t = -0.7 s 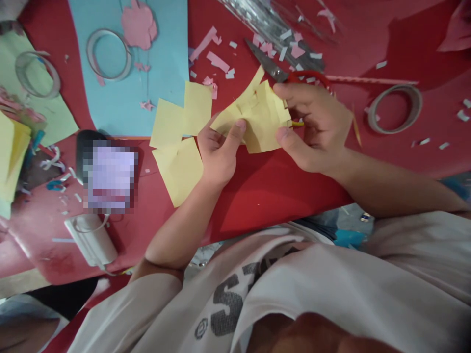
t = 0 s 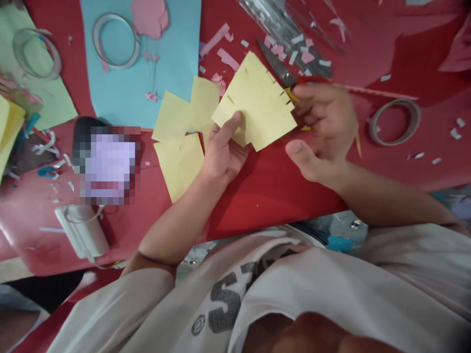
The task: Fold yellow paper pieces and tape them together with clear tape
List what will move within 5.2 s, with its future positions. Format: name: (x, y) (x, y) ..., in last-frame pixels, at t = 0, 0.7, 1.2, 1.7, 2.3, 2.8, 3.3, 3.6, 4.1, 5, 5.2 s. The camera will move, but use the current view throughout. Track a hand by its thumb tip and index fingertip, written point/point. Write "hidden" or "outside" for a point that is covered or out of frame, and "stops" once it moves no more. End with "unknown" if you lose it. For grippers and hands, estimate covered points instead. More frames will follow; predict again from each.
stack of notched yellow paper pieces: (255, 102) (314, 90) (267, 112) (296, 96) (273, 109) (276, 104) (274, 108) (273, 118) (275, 114) (276, 111) (267, 104)
left hand: (238, 108)/(246, 103) (218, 118)/(218, 88) (207, 119)/(214, 94) (207, 115)/(214, 93) (216, 117)/(216, 94) (257, 115)/(252, 110) (251, 113)/(251, 122) (254, 118)/(253, 126) (261, 116)/(256, 118) (250, 110)/(246, 102) (238, 106)/(234, 97)
right hand: (276, 145)/(296, 90) (288, 129)/(299, 112) (269, 127)/(276, 123) (288, 118)/(298, 109) (273, 121)/(281, 121) (282, 116)/(286, 112) (280, 121)/(282, 111) (301, 107)/(300, 92) (286, 115)/(292, 111) unknown

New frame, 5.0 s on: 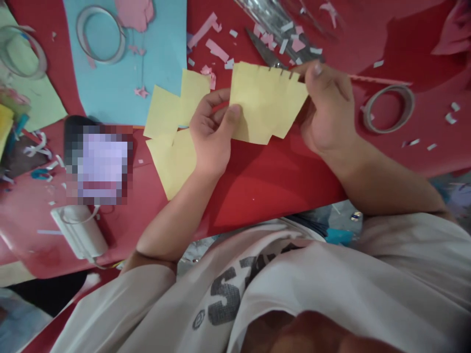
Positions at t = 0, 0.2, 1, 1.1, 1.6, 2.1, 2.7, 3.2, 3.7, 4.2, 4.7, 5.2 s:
stack of notched yellow paper pieces: (265, 101) (255, 93) (261, 76) (267, 72) (264, 76) (273, 78) (266, 88) (264, 90) (263, 95) (263, 96) (260, 108) (235, 127)
left hand: (237, 100)/(235, 93) (225, 96)/(222, 89) (249, 108)/(221, 75) (251, 112)/(225, 81) (257, 111)/(232, 89) (259, 119)/(235, 88) (263, 119)/(233, 95) (260, 113)/(232, 94) (238, 107)/(213, 88) (225, 109)/(210, 91) (223, 108)/(204, 85) (195, 112)/(204, 112)

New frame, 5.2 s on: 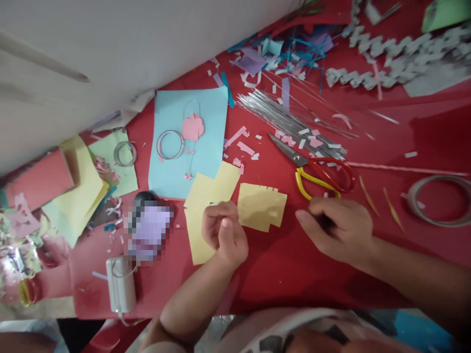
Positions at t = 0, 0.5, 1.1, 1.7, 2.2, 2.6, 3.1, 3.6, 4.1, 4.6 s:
roll of tape: (442, 201) (442, 201) (442, 201) (442, 201) (442, 201) (442, 201) (385, 199) (289, 186) (304, 187) (290, 185)
left hand: (228, 217)/(234, 215) (241, 231)/(240, 238) (288, 282)/(285, 290) (240, 291)/(240, 298) (252, 287)/(250, 291) (257, 284)/(253, 288) (316, 298)/(308, 269) (306, 251)/(279, 206) (250, 215)/(260, 202) (254, 214)/(253, 204)
right hand: (297, 216)/(317, 226) (301, 217)/(336, 240) (293, 261)/(320, 272) outside outside (419, 296)/(393, 263) (384, 241)/(385, 222) (292, 229)/(288, 216) (308, 229)/(299, 216) (270, 217)/(282, 207)

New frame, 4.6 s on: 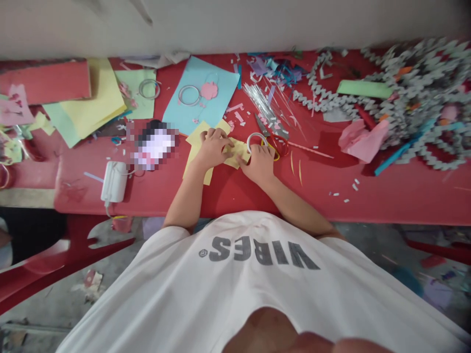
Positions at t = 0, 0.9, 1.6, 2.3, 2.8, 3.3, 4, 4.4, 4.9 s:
roll of tape: (257, 143) (261, 141) (267, 136) (260, 141) (256, 137) (255, 132) (258, 121) (259, 120) (269, 112)
left hand: (232, 153)/(233, 148) (232, 155)/(232, 149) (247, 176)/(252, 170) (234, 256)/(226, 256) (247, 271)/(247, 265) (265, 298)/(266, 279) (296, 261)/(290, 251) (299, 205)/(312, 203) (262, 120)/(257, 108)
right hand: (241, 155)/(249, 153) (251, 150)/(257, 145) (260, 142)/(261, 146) (254, 147)/(255, 152) (251, 146)/(252, 149) (250, 137)/(251, 140) (254, 128)/(256, 128) (256, 129)/(255, 129) (251, 133)/(252, 138)

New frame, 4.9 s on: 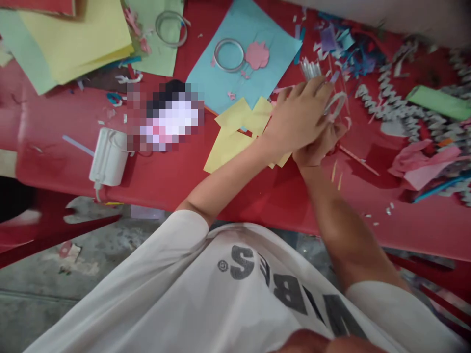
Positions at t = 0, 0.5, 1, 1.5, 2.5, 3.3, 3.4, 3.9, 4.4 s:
roll of tape: (335, 106) (316, 108) (329, 99) (335, 94) (341, 99) (328, 103) (327, 103) (342, 105) (353, 139)
left hand: (337, 115)/(333, 97) (311, 128)/(312, 103) (305, 122)/(302, 113) (305, 118)/(310, 106) (309, 132)/(320, 94) (302, 115)/(304, 108) (302, 113)/(299, 114) (302, 98)/(291, 114) (286, 142)/(293, 130)
right hand: (301, 128)/(295, 133) (292, 132)/(294, 123) (298, 128)/(300, 119) (309, 116)/(305, 113) (307, 119)/(300, 118) (303, 119)/(296, 115) (302, 119)/(296, 116) (318, 121)/(306, 124) (312, 140)/(321, 129)

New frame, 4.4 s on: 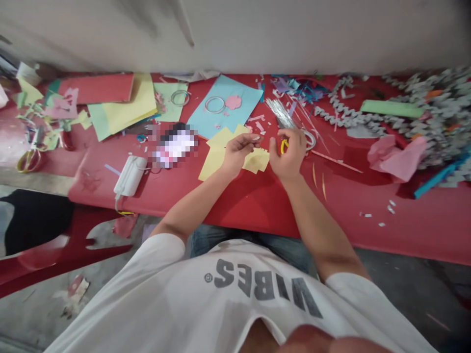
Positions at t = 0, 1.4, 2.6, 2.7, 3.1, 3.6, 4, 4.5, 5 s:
left hand: (255, 146)/(258, 137) (265, 164)/(275, 141) (266, 165)/(274, 142) (266, 166)/(275, 142) (267, 164)/(274, 142) (268, 166)/(277, 143) (267, 166)/(273, 136) (267, 165)/(276, 143) (258, 153)/(271, 131)
right hand: (273, 141)/(278, 134) (277, 148)/(279, 156) (279, 146)/(288, 156) (279, 146)/(288, 156) (277, 147)/(291, 152) (281, 147)/(294, 152) (285, 147)/(296, 149) (284, 147)/(295, 151) (273, 160)/(283, 163)

